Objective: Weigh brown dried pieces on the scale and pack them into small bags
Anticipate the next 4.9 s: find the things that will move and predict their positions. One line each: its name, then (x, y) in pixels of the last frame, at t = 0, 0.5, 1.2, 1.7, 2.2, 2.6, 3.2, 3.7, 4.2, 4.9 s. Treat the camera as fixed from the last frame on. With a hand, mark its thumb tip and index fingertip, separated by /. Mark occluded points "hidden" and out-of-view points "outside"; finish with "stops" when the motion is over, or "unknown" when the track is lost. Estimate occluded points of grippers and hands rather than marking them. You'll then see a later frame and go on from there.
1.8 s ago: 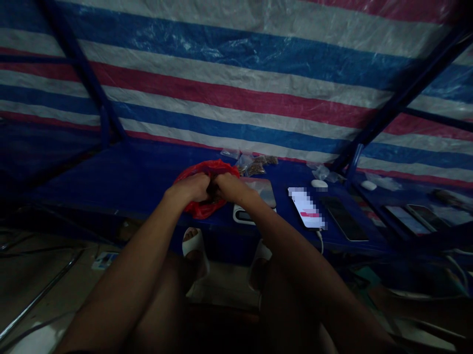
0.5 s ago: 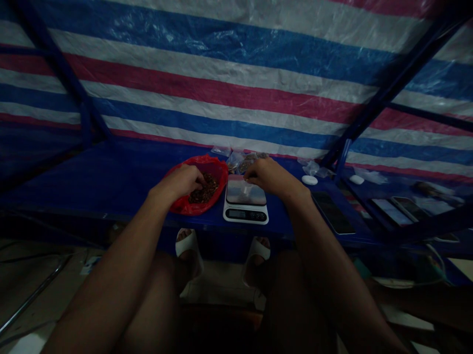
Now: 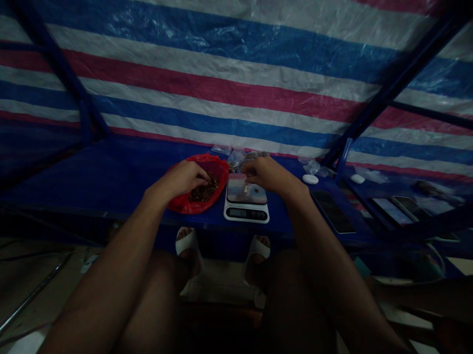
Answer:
portion of brown dried pieces: (208, 182) (237, 176) (248, 178) (252, 180) (252, 180) (252, 181) stops
left hand: (206, 183)/(212, 184) (236, 176)/(241, 175) (246, 180)/(254, 181) (254, 180)/(257, 182) (256, 180)/(259, 183) (254, 179)/(259, 179) (213, 179)/(219, 181) (211, 184)/(213, 184) (239, 174)/(242, 172) (253, 181)/(257, 182)
right hand: (251, 179)/(245, 182) (259, 177)/(252, 178) (261, 179)/(258, 183) (261, 175)/(256, 177) (259, 175)/(256, 177) (260, 173)/(255, 176) (254, 171)/(251, 177) (252, 174)/(248, 177) (255, 170)/(252, 172) (259, 171)/(255, 175)

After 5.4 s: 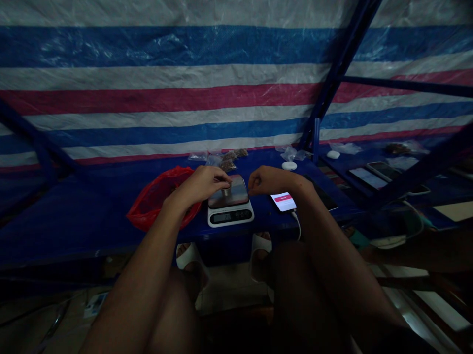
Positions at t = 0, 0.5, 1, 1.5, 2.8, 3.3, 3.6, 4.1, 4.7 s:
left hand: (230, 185)/(233, 186) (229, 185)/(233, 186) (228, 182)/(232, 183) (193, 196)/(199, 195) (205, 186)/(208, 188) (225, 180)/(230, 182) (227, 181)/(233, 181) (212, 202)/(213, 205) (221, 180)/(222, 184)
right hand: (253, 195)/(252, 194) (287, 219)/(278, 212) (268, 205)/(266, 206) (237, 187)/(232, 186) (233, 175)/(230, 179) (234, 174)/(231, 178) stops

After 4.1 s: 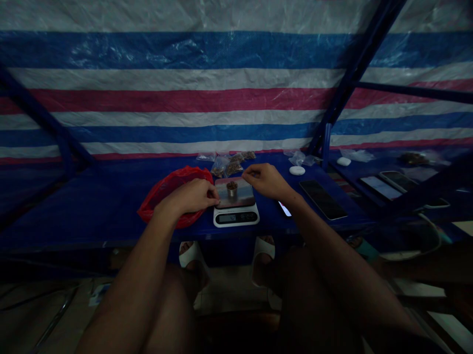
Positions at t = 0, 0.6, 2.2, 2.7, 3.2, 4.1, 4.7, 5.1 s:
small clear measuring cup: (232, 190) (232, 190) (232, 190) (231, 188) (228, 186) (218, 175) (232, 192) (229, 193)
small clear zip bag: (220, 164) (220, 164) (212, 146) (205, 178) (216, 190) (209, 182) (208, 178) (212, 181)
portion of brown dried pieces: (232, 186) (232, 186) (232, 186) (231, 185) (228, 185) (213, 179) (204, 180) (210, 183)
left hand: (219, 201)/(219, 204) (228, 180)/(229, 184) (217, 137)/(211, 132) (215, 180)/(209, 157) (224, 199)/(220, 173) (223, 189)/(214, 162) (223, 180)/(205, 155) (229, 187)/(209, 154)
right hand: (244, 176)/(242, 181) (244, 175)/(241, 180) (250, 178)/(242, 175) (234, 196)/(230, 186) (231, 191)/(225, 182) (213, 178)/(212, 168) (234, 197)/(227, 185) (221, 180)/(221, 183)

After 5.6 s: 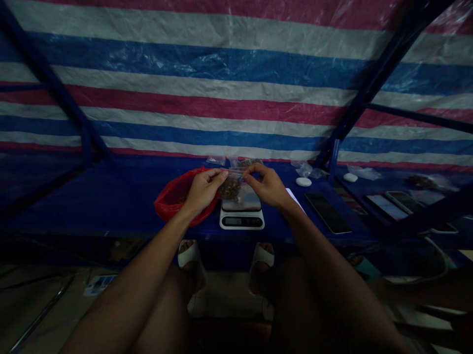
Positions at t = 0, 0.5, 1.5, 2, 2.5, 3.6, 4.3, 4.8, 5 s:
small clear zip bag: (232, 185) (232, 186) (224, 184) (235, 167) hidden (230, 175) stops
portion of brown dried pieces: (230, 188) (232, 188) (223, 187) (237, 171) hidden (233, 175) (233, 175) hidden hidden
left hand: (231, 172)/(232, 174) (232, 172)/(233, 175) (223, 168)/(221, 172) (181, 197)/(171, 195) unknown
right hand: (242, 175)/(243, 179) (236, 174)/(237, 178) (231, 176)/(233, 181) (234, 161)/(236, 155) (213, 172)/(208, 173) (195, 195)/(192, 196) (202, 188)/(198, 191) (215, 182)/(209, 182) (230, 182)/(226, 178)

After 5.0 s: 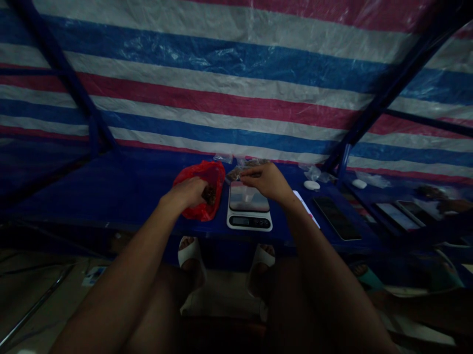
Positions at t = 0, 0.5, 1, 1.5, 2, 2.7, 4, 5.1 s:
portion of brown dried pieces: hidden (208, 191) (207, 191) (234, 180) (251, 188) (248, 193) stops
left hand: (204, 202)/(208, 199) (203, 200)/(209, 198) (205, 194)/(211, 195) (233, 182)/(236, 179) (253, 190)/(257, 189) (234, 178)/(237, 180) (207, 191)/(212, 193) (248, 191)/(255, 196)
right hand: (240, 180)/(236, 176) (242, 185)/(240, 185) (246, 188)/(243, 186) (249, 178)/(247, 178) (261, 171)/(257, 172) (251, 189)/(246, 188) (250, 180)/(247, 183) (256, 177)/(251, 176)

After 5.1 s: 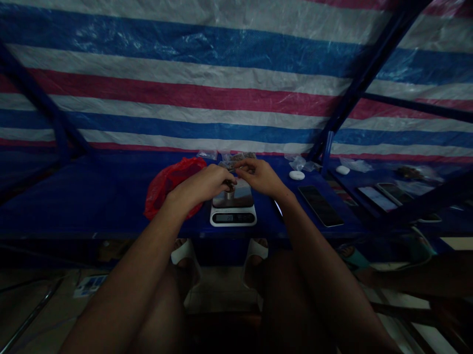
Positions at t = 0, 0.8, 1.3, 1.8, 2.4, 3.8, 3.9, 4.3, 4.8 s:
left hand: (228, 187)/(237, 191) (228, 181)/(240, 180) (221, 184)/(235, 174) (189, 181)/(201, 179) (195, 198)/(205, 191) (228, 188)/(236, 187) (227, 189)/(236, 186) (226, 190)/(232, 184) (226, 189)/(231, 184)
right hand: (236, 172)/(232, 171) (240, 191)/(236, 191) (234, 189)/(231, 191) (235, 184)/(230, 187) (231, 176)/(227, 180) (236, 184)/(229, 185) stops

